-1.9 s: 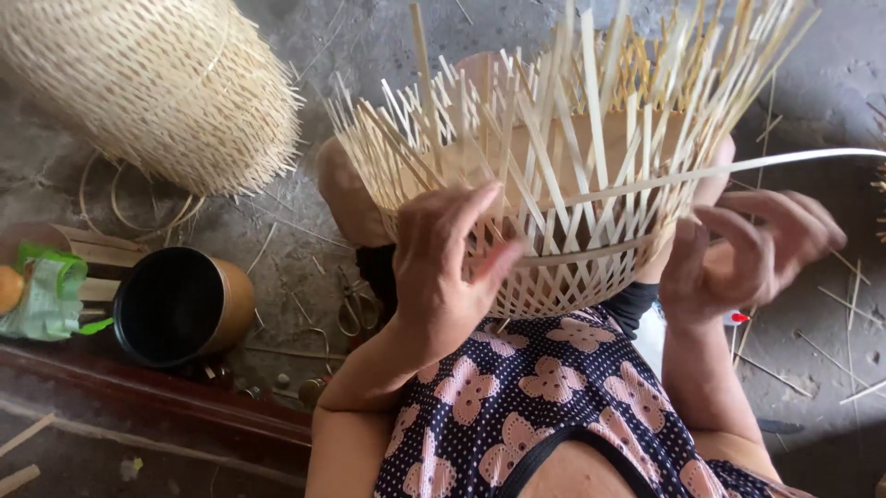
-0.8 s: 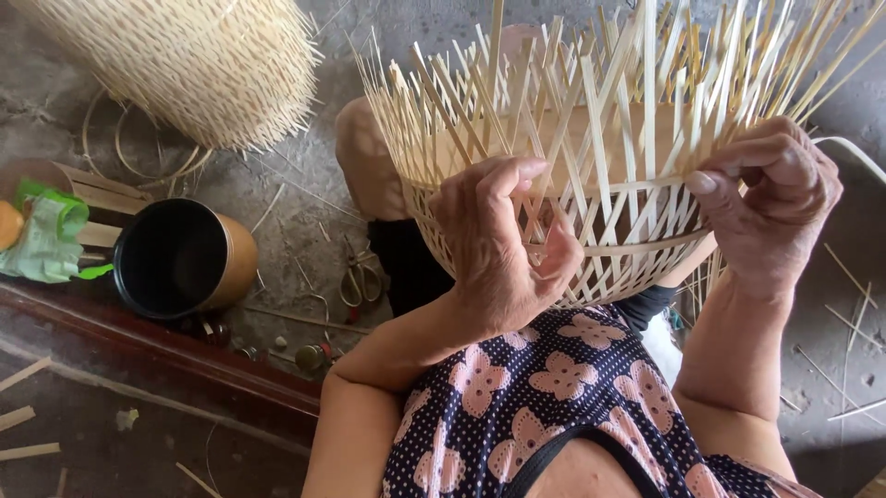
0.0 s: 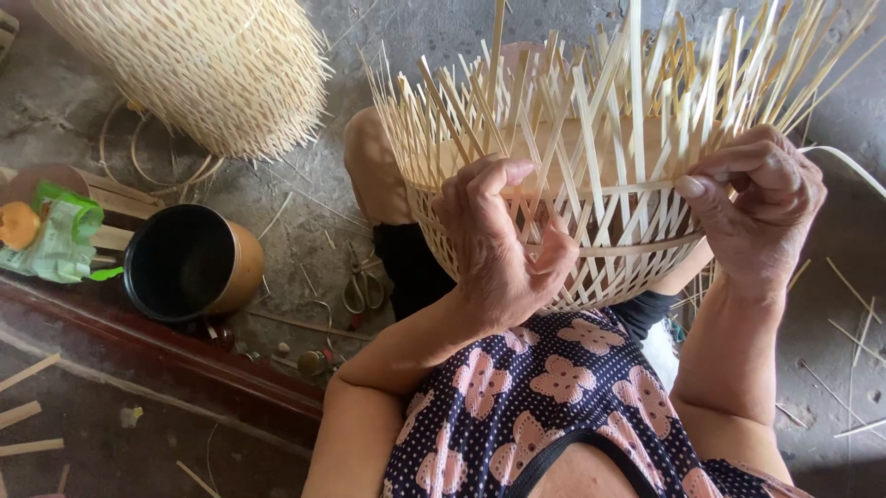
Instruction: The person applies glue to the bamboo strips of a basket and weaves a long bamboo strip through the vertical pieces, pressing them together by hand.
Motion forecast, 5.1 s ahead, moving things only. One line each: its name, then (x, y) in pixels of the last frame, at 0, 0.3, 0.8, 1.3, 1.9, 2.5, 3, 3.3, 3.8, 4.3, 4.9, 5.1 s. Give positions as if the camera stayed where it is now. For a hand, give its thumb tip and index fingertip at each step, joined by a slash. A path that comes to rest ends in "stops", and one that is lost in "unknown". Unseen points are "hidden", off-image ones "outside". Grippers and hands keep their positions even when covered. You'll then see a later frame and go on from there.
long thin bamboo strip: (792, 151) (797, 161) (798, 156) (794, 149) (794, 155) (797, 148) (765, 186) stops
left hand: (545, 214)/(521, 167) (526, 185)/(509, 158) (548, 163)/(512, 142) (545, 150)/(514, 119) (538, 149)/(517, 162) (544, 151)/(521, 162) (552, 153)/(521, 167) (549, 151)/(519, 165) (531, 150)/(525, 135) (540, 157)/(526, 152) (541, 159)/(518, 139) (514, 213)/(476, 206)
right hand: (675, 183)/(699, 178) (679, 192)/(702, 183) (680, 189)/(700, 188) (682, 183)/(703, 177) (681, 191)/(702, 179) (677, 188)/(704, 182) (571, 301)/(601, 227) (557, 300)/(606, 210) (558, 302)/(601, 199) (560, 305)/(602, 203) (590, 291)/(630, 214) (719, 235)/(736, 232)

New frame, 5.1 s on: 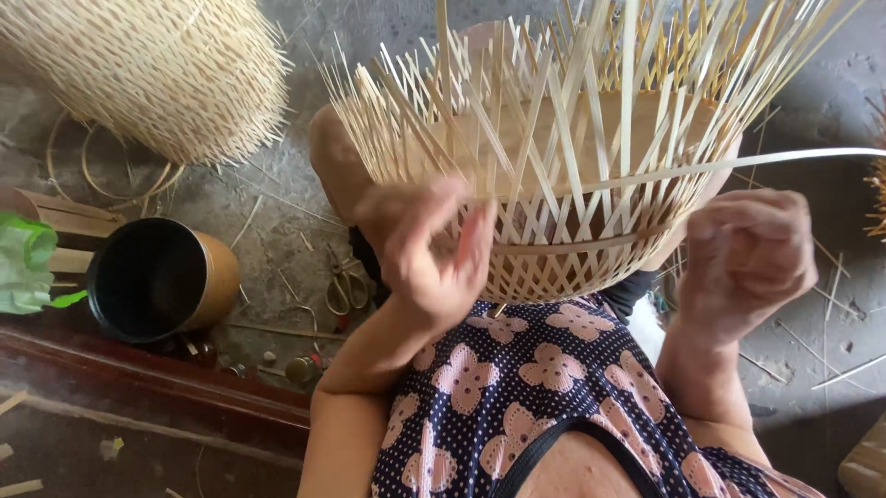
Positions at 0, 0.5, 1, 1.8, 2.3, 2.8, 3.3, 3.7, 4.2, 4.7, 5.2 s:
partly woven bamboo basket: (540, 166) (547, 158) (552, 159) (550, 155) (550, 156) (546, 159) (548, 159) (583, 147) (566, 157) (542, 168) (558, 168)
long thin bamboo strip: (734, 163) (734, 163) (734, 163) (734, 163) (734, 163) (734, 163) (734, 163) (803, 155) (795, 130) (776, 135) (765, 144)
left hand: (485, 204)/(442, 201) (532, 271)/(506, 205) (533, 282)/(515, 218) (557, 285)/(550, 232) (577, 304)/(581, 216) (562, 304)/(550, 225) (564, 302)/(562, 212) (552, 290)/(546, 210) (526, 289)/(513, 220) (518, 292)/(503, 217) (544, 297)/(537, 225)
right hand: (698, 210)/(716, 207) (704, 181)/(711, 194) (701, 173)/(711, 187) (695, 171)/(707, 183) (685, 175)/(694, 187) (687, 175)/(700, 181) (686, 180)/(698, 190) (642, 167)/(673, 145) (614, 181)/(642, 167) (625, 163)/(644, 158) (638, 173)/(667, 175)

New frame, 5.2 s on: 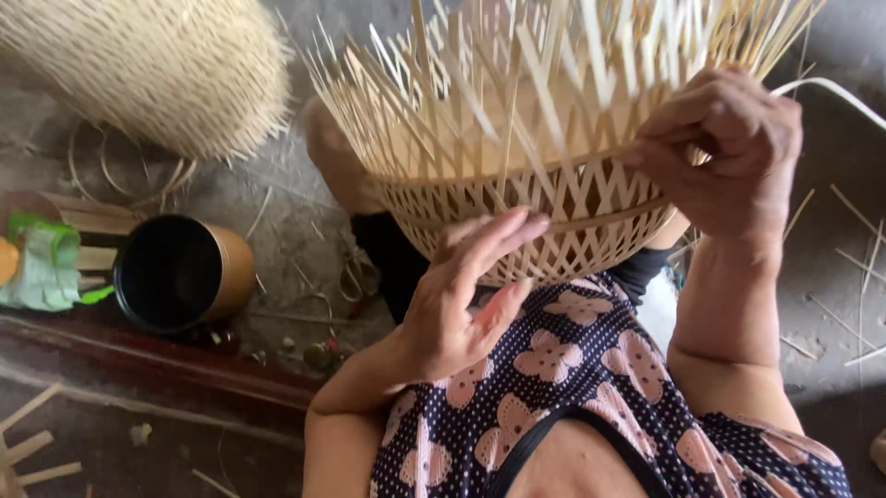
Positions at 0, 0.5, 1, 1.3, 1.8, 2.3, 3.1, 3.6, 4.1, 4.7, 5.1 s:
partly woven bamboo basket: (533, 145) (513, 151) (523, 147) (521, 143) (524, 135) (524, 136) (529, 146) (506, 156) (470, 150) (490, 167) (511, 150)
long thin bamboo strip: (775, 93) (770, 83) (841, 69) (852, 66) (856, 56) (873, 49) (801, 96) (849, 109) (806, 123) stops
left hand: (529, 279)/(508, 208) (522, 285)/(505, 216) (531, 292)/(521, 213) (535, 287)/(525, 211) (538, 283)/(524, 202) (528, 279)/(516, 198) (519, 258)/(487, 208) (331, 182)/(297, 150) (261, 107)/(254, 81) (382, 84)/(395, 67) (392, 53)/(405, 42)
right hand: (624, 142)/(654, 141) (604, 138)/(650, 132) (604, 146)/(643, 135) (608, 146)/(650, 135) (609, 137)/(652, 127) (612, 138)/(649, 129) (627, 142)/(666, 142) (591, 181)/(620, 163) (614, 283)/(623, 274) (619, 295)/(629, 289) (655, 283)/(664, 282)

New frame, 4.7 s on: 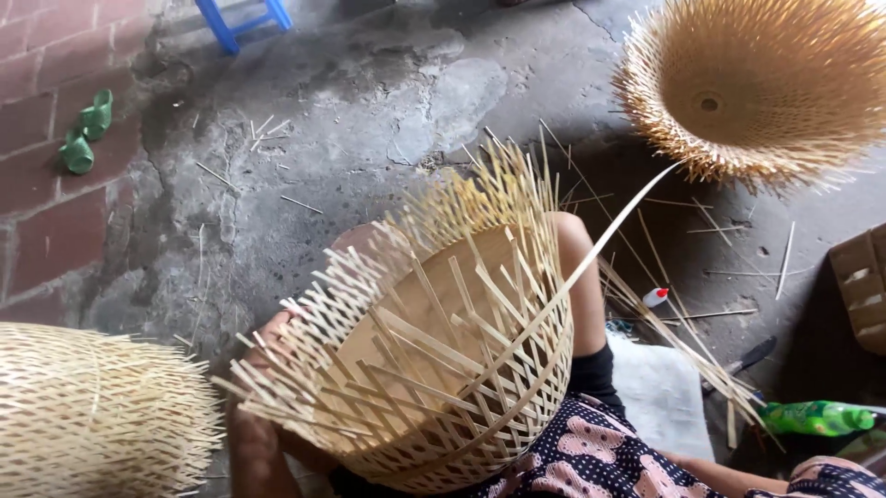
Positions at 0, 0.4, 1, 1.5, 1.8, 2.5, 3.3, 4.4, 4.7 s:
partly woven bamboo basket: (429, 339) (437, 316) (458, 356) (478, 378) (479, 373) (483, 370) (467, 382) (485, 386) (480, 382)
long thin bamboo strip: (595, 252) (595, 252) (595, 252) (633, 273) (649, 286) (672, 348) (640, 353) (690, 371) (682, 361)
left hand: (303, 336)/(308, 314) (300, 310)/(307, 292) (218, 471)/(203, 466) (515, 428)/(503, 430) (514, 395)/(500, 374) (508, 396)/(495, 393) (485, 416)/(464, 408) (513, 396)/(494, 399) (502, 387)/(486, 392)
right hand: (603, 369)/(607, 359) (621, 343)/(626, 337) (648, 264)/(648, 269) (640, 265)/(627, 274) (585, 328)/(585, 295) (522, 366)/(542, 347) (507, 391)/(499, 358) (575, 378)/(582, 367) (576, 382)/(573, 380)

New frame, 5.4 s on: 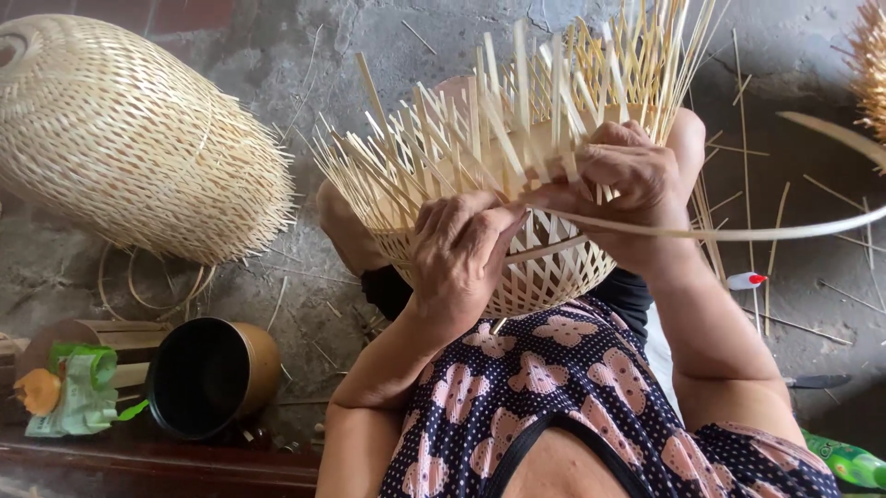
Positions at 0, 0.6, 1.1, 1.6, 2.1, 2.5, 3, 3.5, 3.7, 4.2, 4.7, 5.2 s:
partly woven bamboo basket: (505, 180) (509, 182) (505, 179) (513, 178) (513, 177) (508, 179) (498, 180) (496, 182) (494, 182) (488, 183) (485, 187) (498, 185)
long thin bamboo strip: (713, 235) (720, 237) (731, 175) (747, 143) (737, 159) (725, 181) (711, 210) (695, 228) (687, 228) (667, 196) (668, 200) (718, 204)
left hand: (522, 216)/(510, 208) (510, 184)/(506, 139) (542, 192)/(543, 188) (571, 186)/(561, 173) (557, 197)/(570, 152) (578, 202)/(537, 125) (578, 215)/(552, 160) (506, 228)/(486, 208) (509, 227)/(485, 202) (484, 209)/(470, 184) (507, 213)/(489, 197) (519, 208)/(508, 201)
right hand: (546, 206)/(572, 190) (574, 207)/(573, 195) (565, 180)/(575, 156) (583, 168)/(586, 157) (608, 167)/(618, 162) (570, 176)/(582, 143) (546, 188)/(557, 165) (536, 208)/(533, 184) (535, 203)/(548, 201) (541, 191)/(544, 180) (526, 194)/(534, 179) (544, 197)/(556, 192)

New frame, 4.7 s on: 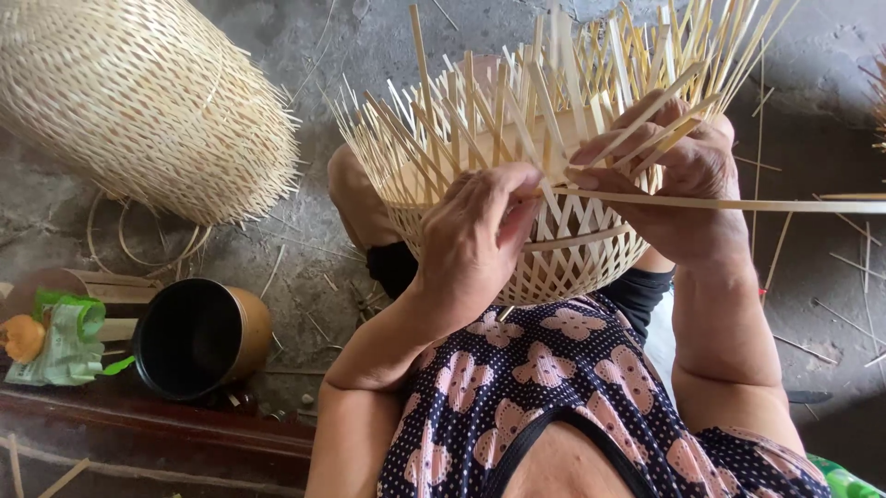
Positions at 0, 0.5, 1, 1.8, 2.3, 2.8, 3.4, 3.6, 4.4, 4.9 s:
partly woven bamboo basket: (526, 169) (539, 169) (537, 168) (536, 166) (531, 175) (543, 170) (545, 174) (543, 181) (543, 167) (539, 166)
long thin bamboo strip: (720, 203) (769, 214) (770, 66) (756, 223) (742, 361) (787, 307) (792, 230) (829, 179) (807, 188) (778, 133)
left hand: (540, 199)/(528, 180) (553, 197)/(546, 187) (535, 186)/(531, 186) (558, 200)/(542, 197) (541, 208)/(525, 216) (563, 198)/(556, 178) (532, 200)/(529, 198) (543, 200)/(533, 189) (551, 208)/(549, 198) (547, 206)/(555, 182)
right hand: (571, 181)/(583, 166) (587, 187)/(602, 182) (579, 190)/(583, 175) (555, 161)/(551, 150) (535, 187)/(554, 158) (589, 204)/(606, 175) (623, 160)/(606, 129) (646, 176)/(628, 169) (563, 203)/(593, 195) (613, 195)/(618, 148)

